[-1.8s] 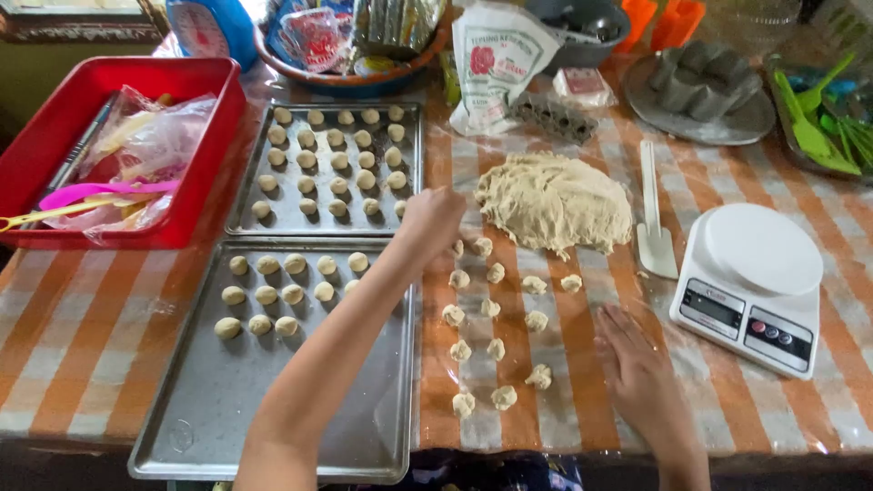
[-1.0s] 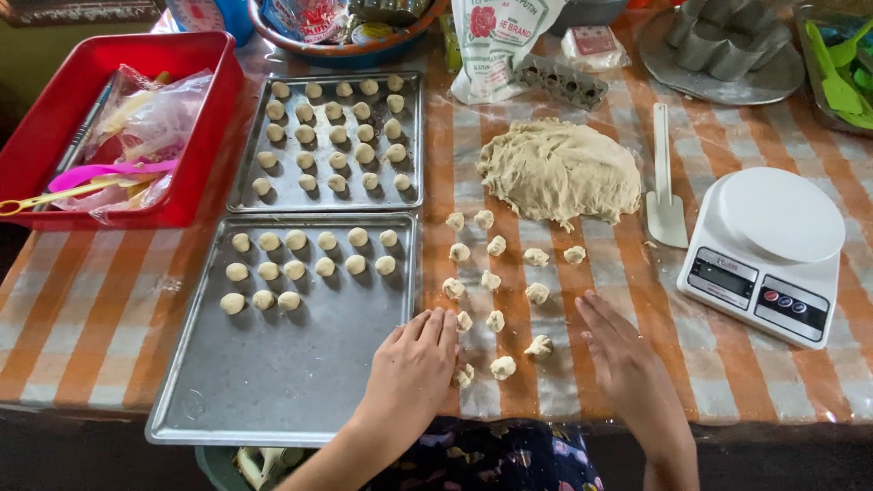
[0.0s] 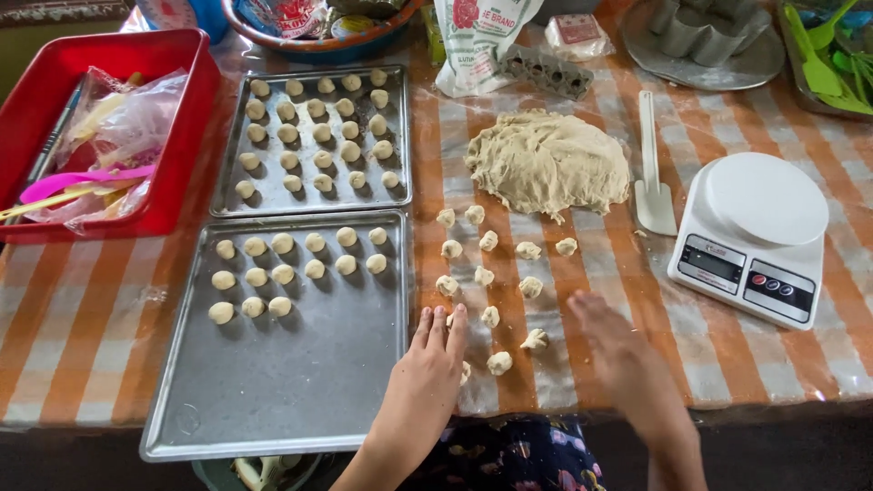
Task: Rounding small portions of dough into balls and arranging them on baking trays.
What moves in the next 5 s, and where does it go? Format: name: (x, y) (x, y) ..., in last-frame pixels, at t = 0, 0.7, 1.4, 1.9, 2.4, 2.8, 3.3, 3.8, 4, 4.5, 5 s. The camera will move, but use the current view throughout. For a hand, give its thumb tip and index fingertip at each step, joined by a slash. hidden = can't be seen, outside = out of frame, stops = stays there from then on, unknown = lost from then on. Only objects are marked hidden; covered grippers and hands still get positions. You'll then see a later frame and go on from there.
left hand: (452, 367)/(462, 310) (440, 367)/(459, 310) (434, 366)/(463, 311) (431, 370)/(459, 312) (430, 368)/(461, 312) (435, 363)/(462, 311) (454, 363)/(466, 314) (438, 365)/(461, 313) (441, 363)/(461, 312) (427, 369)/(459, 313) (430, 364)/(463, 314)
right hand: (591, 340)/(571, 297) (587, 344)/(562, 300) (583, 344)/(560, 307) (598, 317)/(596, 273) (562, 332)/(554, 294) (588, 346)/(563, 302) (585, 317)/(580, 272) (570, 340)/(557, 300) (591, 314)/(585, 274) (584, 333)/(558, 294) (592, 300)/(599, 269)

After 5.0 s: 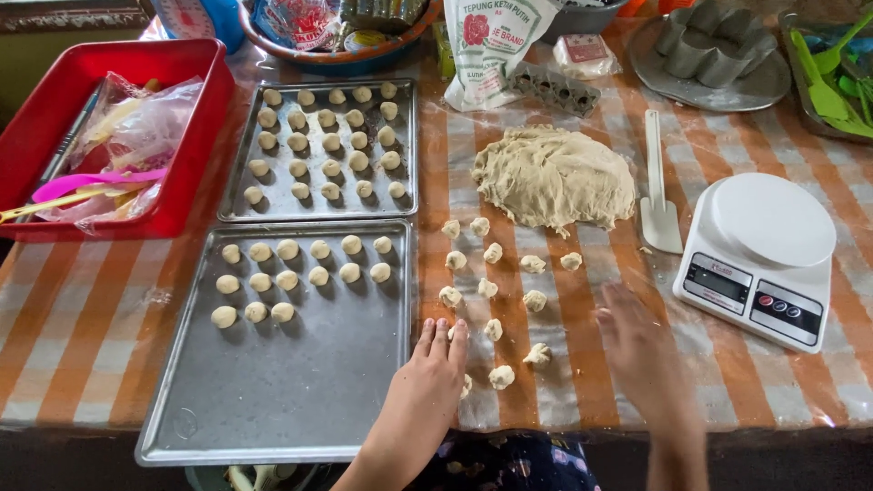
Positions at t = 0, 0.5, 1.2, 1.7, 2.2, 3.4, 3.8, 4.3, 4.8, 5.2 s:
small dough ball: hidden hidden (594, 318) (595, 321) (595, 324) hidden hidden hidden (596, 339) (604, 327)
left hand: (430, 376)/(464, 326) (429, 377)/(465, 328) (427, 378)/(464, 330) (430, 374)/(465, 330) (428, 377)/(461, 328) (453, 378)/(463, 329) (456, 378)/(461, 329) (433, 377)/(465, 331) (427, 380)/(463, 329) (457, 376)/(460, 326)
right hand: (595, 316)/(602, 285) (554, 340)/(555, 295) (593, 332)/(585, 290) (583, 347)/(567, 305) (591, 338)/(590, 297) (567, 334)/(563, 296) (570, 340)/(555, 300) (591, 355)/(576, 314) (599, 354)/(590, 311) (606, 338)/(597, 302)

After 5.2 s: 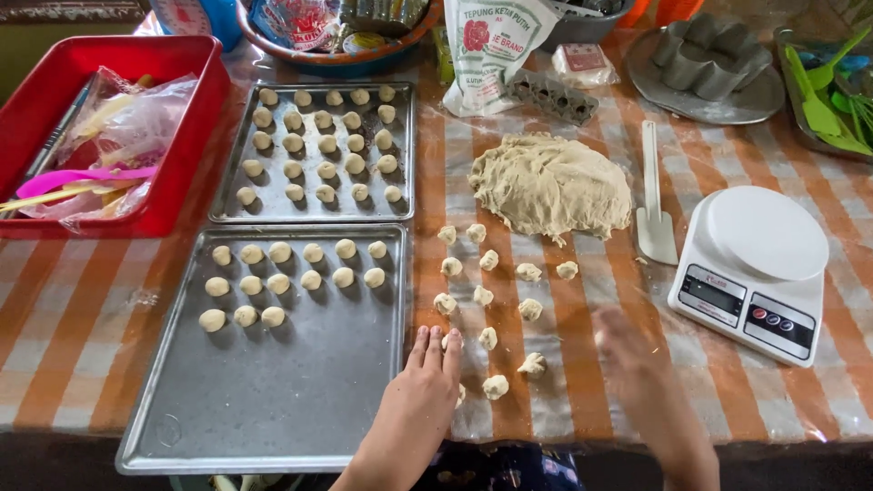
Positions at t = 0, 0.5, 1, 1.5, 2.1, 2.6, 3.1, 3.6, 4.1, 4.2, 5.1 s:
small dough ball: (600, 337) hidden hidden hidden hidden hidden hidden hidden (309, 309) (310, 309) hidden
left hand: (450, 384)/(455, 333) (446, 383)/(458, 333) (422, 389)/(458, 332) (402, 397)/(455, 322) (419, 381)/(469, 328) (412, 359)/(453, 313) (619, 367)/(650, 344) (423, 299)/(444, 254) (301, 312)/(305, 315) (304, 316)/(310, 308) (323, 322)/(324, 296)
right hand: (602, 348)/(593, 311) (606, 322)/(617, 286) (558, 331)/(578, 278) (586, 361)/(586, 308) (571, 318)/(565, 275) (567, 352)/(567, 304) (708, 328)/(684, 302) (676, 328)/(657, 314) (671, 330)/(649, 317) (668, 328)/(646, 316) (569, 302)/(559, 284)

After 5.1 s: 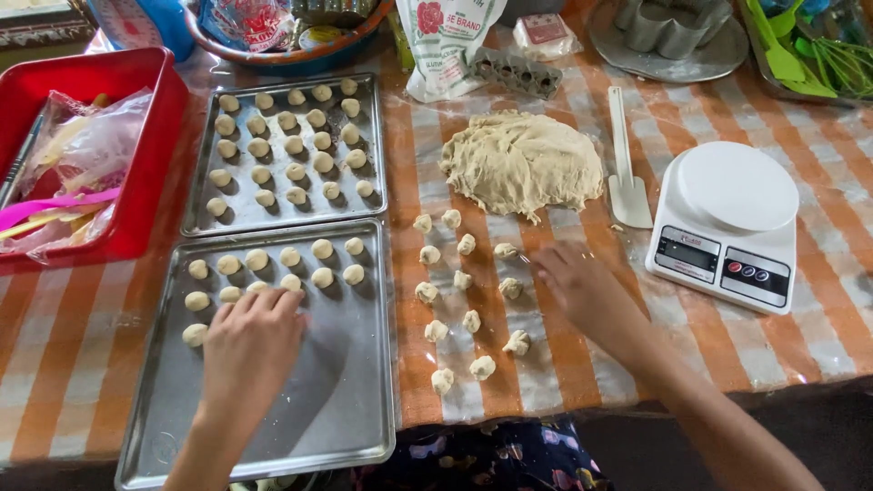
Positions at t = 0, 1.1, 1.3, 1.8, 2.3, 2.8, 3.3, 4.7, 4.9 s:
left hand: (301, 324)/(299, 297) (428, 364)/(439, 317) (424, 365)/(439, 317) (420, 368)/(440, 317) (427, 368)/(440, 319) (407, 374)/(452, 317) (398, 345)/(428, 298) (400, 349)/(427, 305) (401, 349)/(428, 306)
right hand: (543, 276)/(532, 259) (540, 304)/(531, 256) (561, 272)/(564, 232) (539, 260)/(543, 217) (527, 294)/(517, 256) (534, 309)/(518, 268) (555, 299)/(534, 250) (513, 235)/(528, 181) (516, 281)/(519, 228)

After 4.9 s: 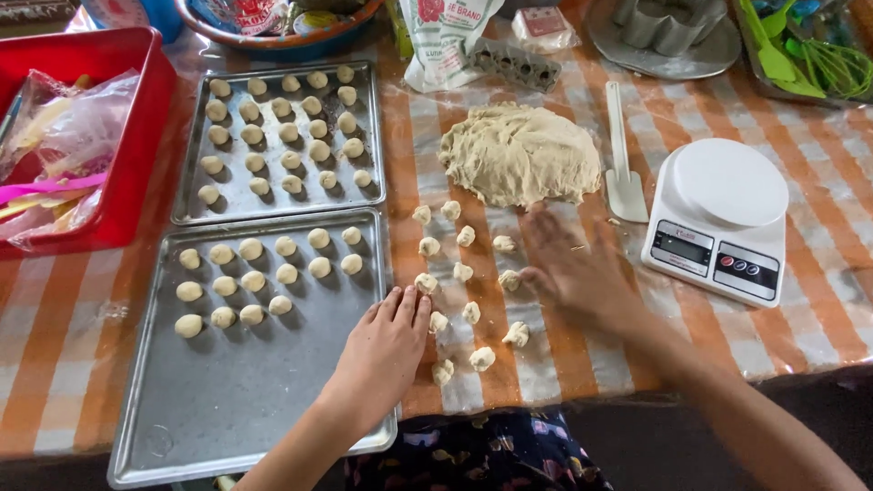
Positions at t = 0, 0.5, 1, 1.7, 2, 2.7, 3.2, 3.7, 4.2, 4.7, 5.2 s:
small dough ball: hidden hidden hidden (575, 270) hidden hidden hidden (319, 294) (324, 302) (314, 296) (314, 296)
left hand: (400, 341)/(428, 297) (398, 341)/(426, 297) (398, 344)/(427, 298) (448, 345)/(474, 325) (562, 290)/(578, 276) (566, 297)/(576, 299) (573, 280)/(569, 286) (315, 302)/(332, 293) (330, 304)/(323, 302) (383, 320)/(405, 315) (379, 331)/(408, 304)
right hand: (518, 272)/(521, 220) (534, 272)/(547, 212) (543, 267)/(555, 211) (626, 208)/(600, 181) (645, 201)/(613, 191) (625, 207)/(599, 202) (622, 209)/(598, 208) (612, 212)/(591, 206) (582, 227)/(570, 214) (535, 266)/(545, 277) (549, 244)/(556, 199)

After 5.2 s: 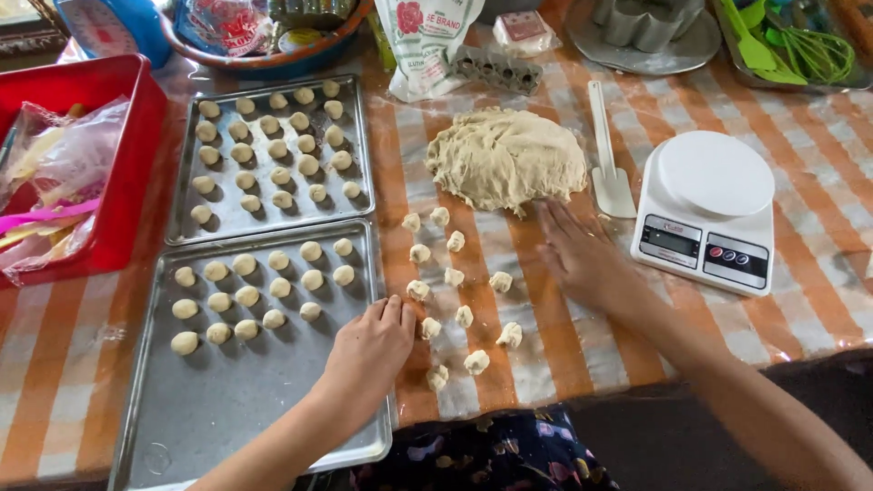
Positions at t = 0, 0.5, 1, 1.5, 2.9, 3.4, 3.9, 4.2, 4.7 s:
left hand: (374, 342)/(402, 314) (377, 345)/(402, 308) (379, 343)/(403, 305) (380, 345)/(404, 307) (418, 210)/(424, 208) (411, 207)/(422, 206) stops
right hand: (534, 248)/(540, 203) (506, 257)/(505, 209) (515, 284)/(509, 239) (524, 246)/(526, 203) (540, 245)/(534, 204) (513, 251)/(501, 212) (513, 281)/(493, 243) (520, 248)/(512, 205) (507, 280)/(490, 236)

